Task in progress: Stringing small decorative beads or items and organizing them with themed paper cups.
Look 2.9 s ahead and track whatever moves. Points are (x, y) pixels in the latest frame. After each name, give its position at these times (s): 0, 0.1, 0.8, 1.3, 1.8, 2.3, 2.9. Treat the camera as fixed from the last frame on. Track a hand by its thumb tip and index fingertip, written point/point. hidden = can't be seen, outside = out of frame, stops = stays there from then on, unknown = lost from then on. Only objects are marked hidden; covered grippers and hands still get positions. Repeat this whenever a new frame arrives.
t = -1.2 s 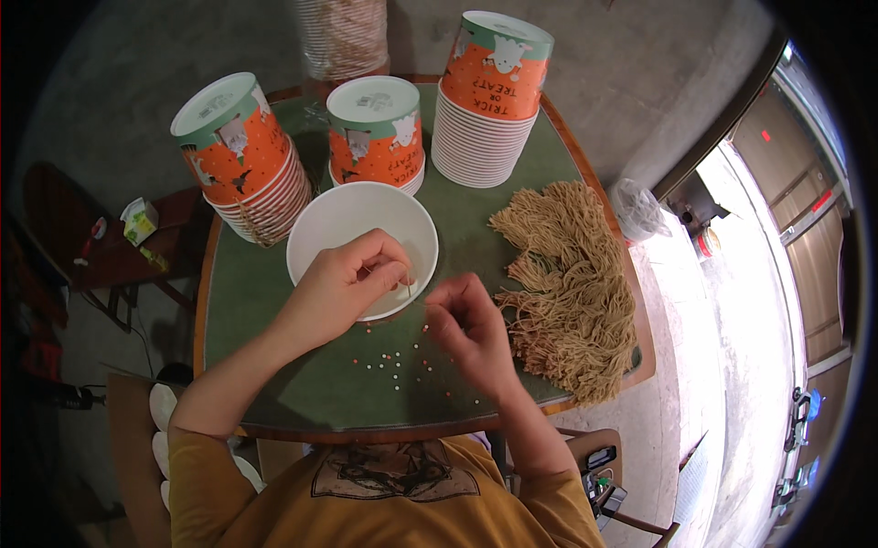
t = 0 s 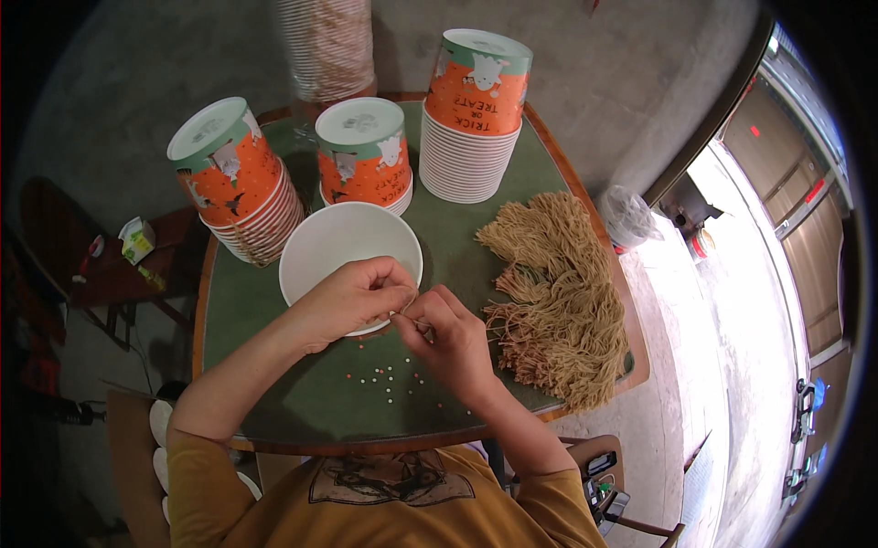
left hand: (409, 294)/(410, 299) (408, 293)/(409, 299) (408, 295)/(407, 302) (407, 295)/(408, 300) (397, 302)/(405, 290) (401, 310)/(418, 289) (388, 309)/(390, 301)
right hand: (402, 320)/(408, 312) (398, 321)/(407, 314) (417, 314)/(425, 302) (401, 322)/(407, 313) (406, 322)/(408, 305) (411, 316)/(425, 308) (405, 318)/(414, 310)

